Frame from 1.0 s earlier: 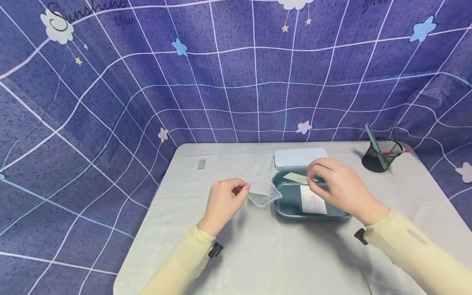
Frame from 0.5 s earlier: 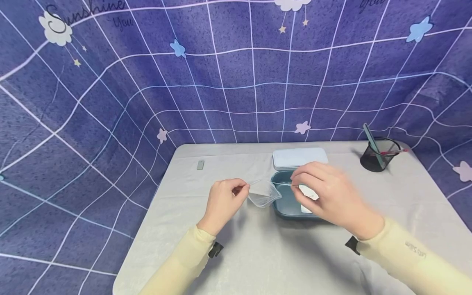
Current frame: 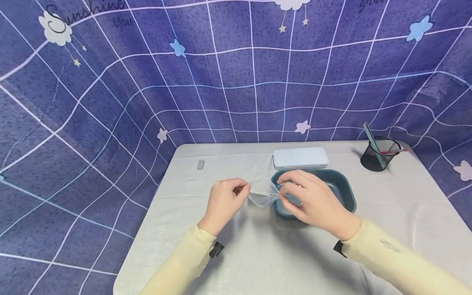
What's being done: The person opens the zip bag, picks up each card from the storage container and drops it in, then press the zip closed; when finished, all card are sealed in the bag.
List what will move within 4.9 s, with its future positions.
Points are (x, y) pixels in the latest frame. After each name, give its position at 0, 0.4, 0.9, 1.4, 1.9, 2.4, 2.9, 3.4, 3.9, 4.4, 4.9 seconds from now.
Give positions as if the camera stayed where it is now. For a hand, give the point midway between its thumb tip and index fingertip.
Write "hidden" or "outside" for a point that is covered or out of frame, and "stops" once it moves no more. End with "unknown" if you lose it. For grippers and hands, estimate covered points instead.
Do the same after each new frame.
white paper card: (271, 194) (264, 195) (261, 193) (258, 193) (258, 190) (259, 191) (260, 191) hidden hidden hidden hidden
right hand: (279, 195) (272, 193) (265, 194) (264, 196) (262, 197) (265, 195) (276, 182) (291, 178) (304, 183) (308, 194) (308, 196)

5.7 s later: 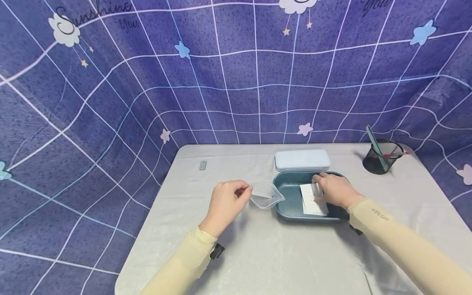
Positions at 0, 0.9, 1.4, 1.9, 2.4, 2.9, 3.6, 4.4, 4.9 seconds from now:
white paper card: (313, 198) (311, 192) (304, 184) (291, 181) (279, 195) (271, 199) (259, 200) (260, 193) (263, 193)
right hand: (310, 192) (314, 186) (309, 182) (299, 182) (283, 195) (276, 197) (263, 196) (264, 197) (269, 192)

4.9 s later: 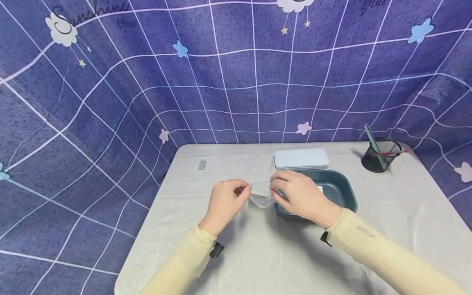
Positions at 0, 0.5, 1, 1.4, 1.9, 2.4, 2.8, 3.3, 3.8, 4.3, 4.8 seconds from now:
white paper card: (319, 190) (319, 190) (319, 190) (319, 190) (319, 190) (317, 199) (317, 195) (315, 193) (314, 189) hidden (292, 184)
right hand: (268, 191) (289, 181) (308, 184) (313, 193) (311, 196) (311, 195) (312, 187) (315, 184) (312, 185) (306, 180) (291, 188)

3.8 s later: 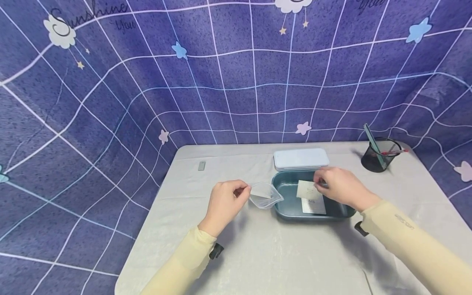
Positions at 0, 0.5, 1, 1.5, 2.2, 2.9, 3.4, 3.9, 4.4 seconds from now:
white paper card: (308, 190) (301, 180) hidden (277, 193) (263, 195) (261, 192) (263, 192) (265, 192) hidden
right hand: (311, 185) (305, 180) (290, 188) (279, 197) (267, 195) (268, 197) (268, 194) (284, 181) (302, 178)

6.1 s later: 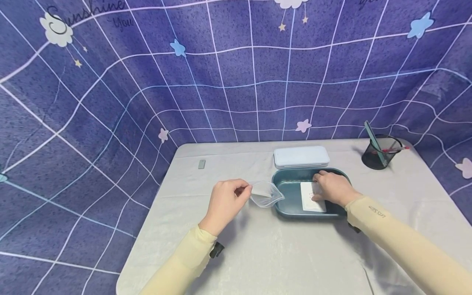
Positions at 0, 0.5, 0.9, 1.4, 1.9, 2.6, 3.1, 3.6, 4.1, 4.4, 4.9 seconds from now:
white paper card: (313, 197) (315, 194) (315, 192) (308, 182) hidden (278, 185) (268, 193) (264, 195) (257, 192) stops
right hand: (309, 191) (311, 188) (311, 186) (310, 181) (302, 177) (285, 188) (276, 196) (269, 195) (265, 193) stops

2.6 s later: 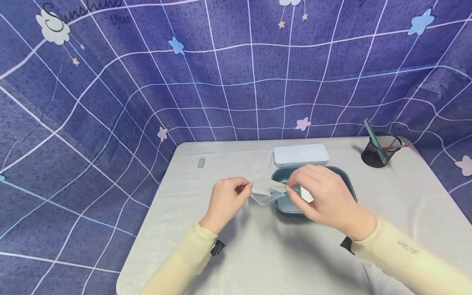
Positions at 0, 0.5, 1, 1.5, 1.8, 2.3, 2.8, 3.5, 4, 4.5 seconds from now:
white paper card: (277, 186) (268, 193) (263, 193) (260, 192) (260, 192) (259, 189) (260, 189) (262, 190) hidden hidden
right hand: (285, 187) (275, 195) (269, 194) (264, 192) (265, 193) (265, 193) (266, 191) (288, 176) (305, 179) (310, 190)

